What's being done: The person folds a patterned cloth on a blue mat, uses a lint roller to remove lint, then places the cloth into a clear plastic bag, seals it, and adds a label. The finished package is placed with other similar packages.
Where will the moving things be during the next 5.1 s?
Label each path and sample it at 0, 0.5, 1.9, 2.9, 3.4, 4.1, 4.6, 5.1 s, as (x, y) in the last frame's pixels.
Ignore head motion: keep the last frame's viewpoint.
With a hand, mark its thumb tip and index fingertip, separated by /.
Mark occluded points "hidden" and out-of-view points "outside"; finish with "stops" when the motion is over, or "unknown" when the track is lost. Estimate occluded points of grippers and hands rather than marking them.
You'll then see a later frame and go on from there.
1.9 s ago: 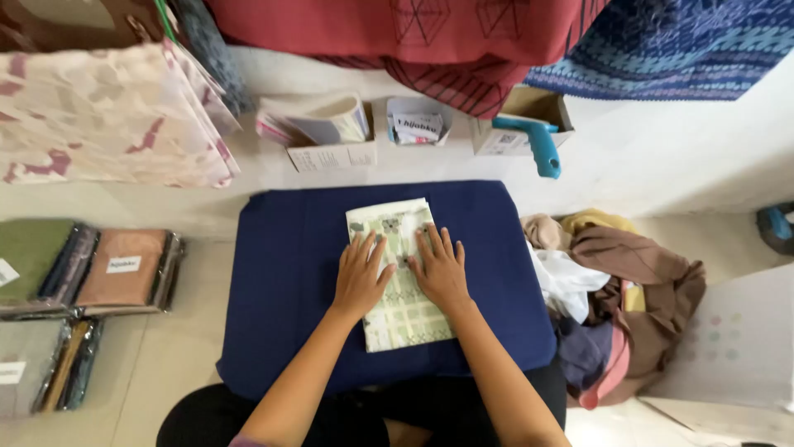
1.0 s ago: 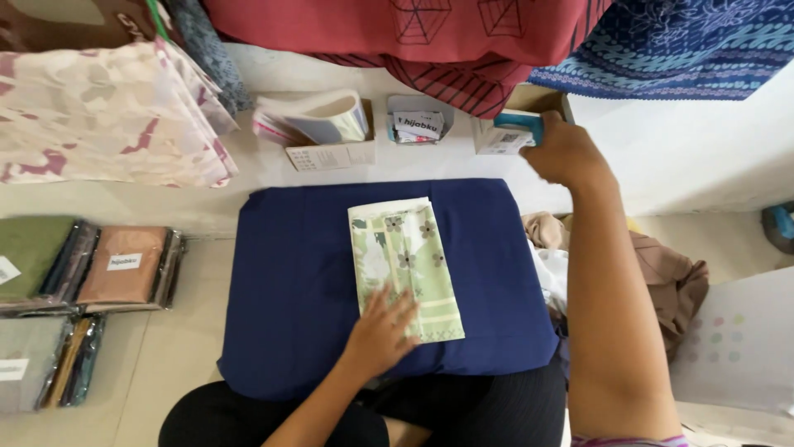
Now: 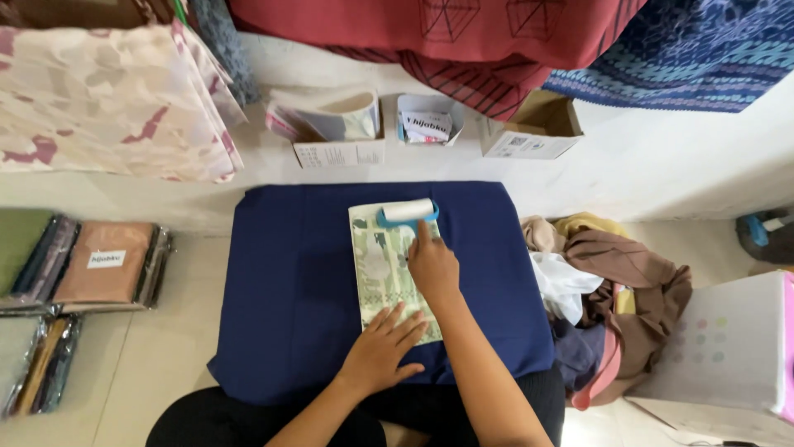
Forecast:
blue lint roller: (412, 220) (426, 275) (415, 307) (440, 323) (398, 216) (563, 120) (556, 139) (556, 139)
left hand: (423, 367)/(427, 323) (422, 365)/(425, 322) (331, 298)/(331, 282) (372, 301)/(343, 255) (406, 316)/(360, 264) (409, 313)/(356, 262) (388, 310)/(369, 264) (353, 301)/(371, 281)
right hand: (415, 242)/(420, 220) (432, 304)/(437, 278) (428, 338)/(424, 308) (451, 355)/(452, 324) (406, 238)/(408, 217) (604, 153)/(593, 133) (662, 172)/(655, 173) (458, 287)/(431, 274)

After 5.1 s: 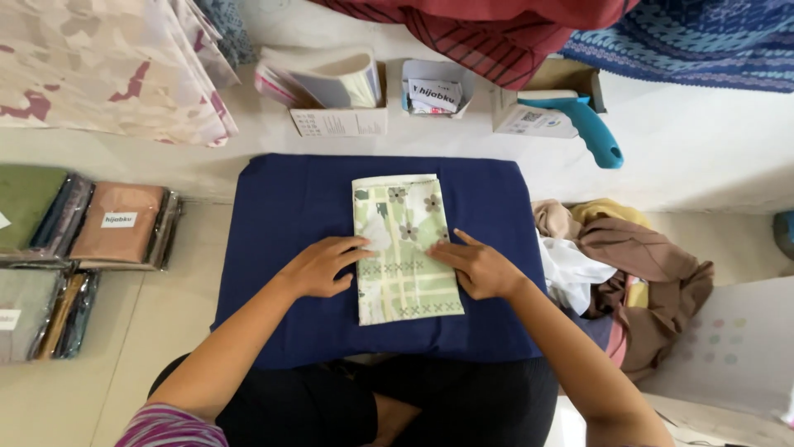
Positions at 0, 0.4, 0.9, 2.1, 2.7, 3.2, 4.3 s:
green and white patterned cloth: (404, 248) (405, 245) (397, 207) stops
blue lint roller: (576, 117) (576, 117) (576, 117) (576, 117) (574, 108) (430, 226) (388, 182)
left hand: (351, 275)/(370, 256) (367, 263)/(370, 258) (361, 212)/(354, 219) (393, 214)/(382, 184) (355, 208)/(348, 187) (355, 250)/(357, 233) (356, 252)/(359, 231)
right hand: (457, 268)/(430, 253) (453, 271)/(429, 259) (431, 205)/(438, 207) (397, 207)/(422, 177) (572, 134)/(599, 116) (445, 276)/(448, 237) (390, 208)/(390, 184)

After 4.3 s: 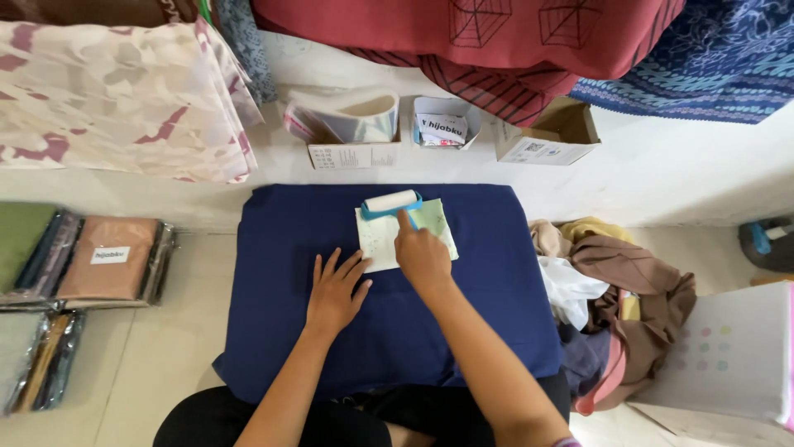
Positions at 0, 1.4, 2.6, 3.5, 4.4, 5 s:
green and white patterned cloth: (399, 235) (397, 237) (404, 236) (404, 283) (398, 289) (397, 290)
blue lint roller: (396, 210) (400, 211) (492, 236) (495, 248) (412, 278) (443, 285)
left hand: (369, 281)/(371, 260) (368, 280)/(369, 261) (383, 281)/(380, 263) (355, 243)/(350, 240) (350, 292)/(340, 259) (377, 329)/(363, 264)
right hand: (402, 236)/(400, 213) (411, 232)/(410, 211) (496, 269)/(509, 243) (441, 255)/(450, 240) (420, 294)/(431, 254) (466, 282)/(448, 256)

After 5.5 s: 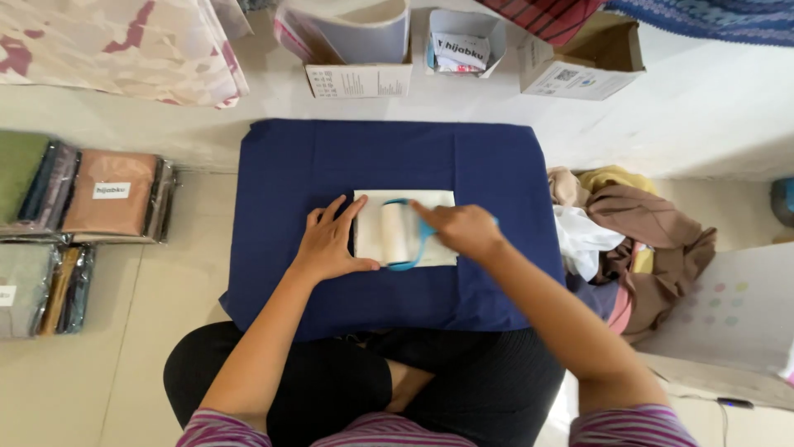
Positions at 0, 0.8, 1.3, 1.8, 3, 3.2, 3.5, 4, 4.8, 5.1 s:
green and white patterned cloth: (404, 228) (404, 228) (410, 226) (408, 231) (408, 229) (412, 194) (403, 231) (398, 227) (416, 229) (514, 217)
blue lint roller: (412, 232) (434, 206) (595, 90) (591, 58) (603, 79) stops
left hand: (379, 270)/(362, 196) (371, 247)/(364, 220) (371, 244)/(367, 216) (370, 245)/(366, 217) (368, 209)/(362, 194) (361, 209)/(353, 201) (356, 268)/(352, 263) (392, 232)/(391, 199) (397, 218)/(394, 194) (486, 195)/(483, 165)
right hand: (442, 225)/(412, 205) (460, 206)/(439, 176) (597, 129)/(634, 77) (615, 59)/(607, 61) (445, 212)/(450, 199) (459, 210)/(462, 205) (456, 259)/(434, 249) (400, 226)/(412, 193) (440, 227)/(452, 202) (542, 199)/(559, 179)

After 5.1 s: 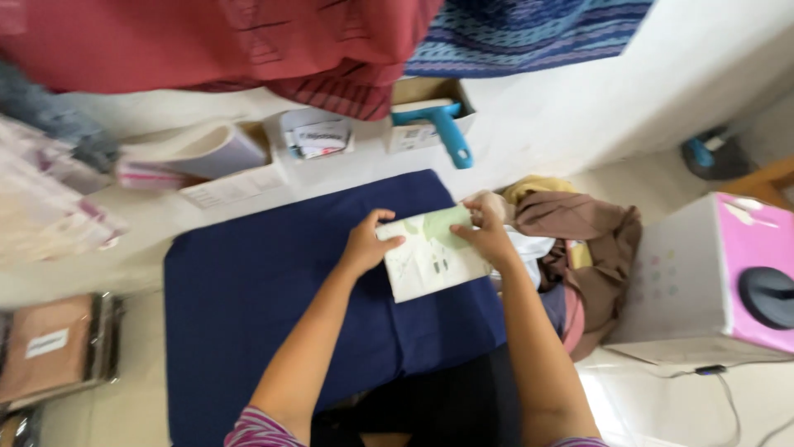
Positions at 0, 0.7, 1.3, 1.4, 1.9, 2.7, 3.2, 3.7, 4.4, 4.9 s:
green and white patterned cloth: (433, 252) (432, 259) (433, 259) (435, 258) (431, 267) (426, 265) (426, 265) (430, 254) (431, 301) (428, 284)
clear plastic bag: hidden hidden (160, 127) (135, 129) (281, 290) (267, 310) (268, 319) (280, 309) stops
left hand: (400, 240)/(390, 214) (241, 172)/(210, 144) (126, 142)/(118, 126) (47, 161)/(56, 162) (267, 324)/(266, 326) (269, 333)/(268, 340) (297, 339)/(267, 334) (359, 355)/(322, 325) (410, 303)/(398, 285) (397, 285)/(372, 267)
right hand: (454, 228)/(466, 206) (419, 252)/(420, 226) (420, 251)/(420, 224) (421, 250)/(422, 224) (422, 259)/(421, 234) (343, 331)/(339, 312) (425, 297)/(405, 260) (430, 282)/(417, 268) (419, 274)/(409, 258) (447, 309)/(427, 293)

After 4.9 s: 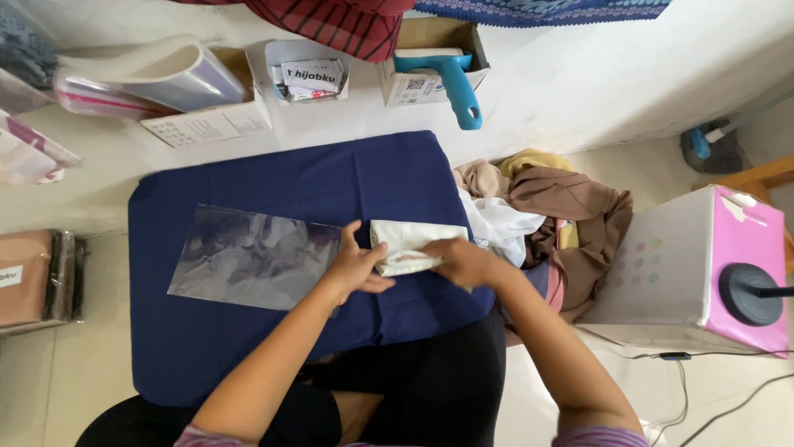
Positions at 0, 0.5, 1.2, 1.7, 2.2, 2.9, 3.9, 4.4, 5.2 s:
green and white patterned cloth: (417, 246) (420, 243) (423, 241) (425, 251) (399, 258) (365, 266) (334, 280) (296, 261) (260, 266)
clear plastic bag: (258, 258) (258, 258) (258, 258) (258, 258) (254, 257) (248, 250) (228, 252) (251, 240) (231, 256)
left hand: (384, 245)/(358, 223) (396, 253)/(379, 243) (392, 234)/(368, 222) (403, 241)/(388, 228) (348, 236)/(332, 212) (300, 255)/(302, 254) (304, 260)/(304, 257) (229, 253)/(192, 258) (215, 235)/(271, 235)
right hand: (433, 273)/(415, 256) (454, 265)/(439, 250) (457, 235)/(455, 229) (417, 273)/(415, 213) (410, 271)/(388, 247) (378, 273)/(345, 260) (337, 286)/(316, 247) (312, 275)/(295, 247) (276, 280)/(256, 261)

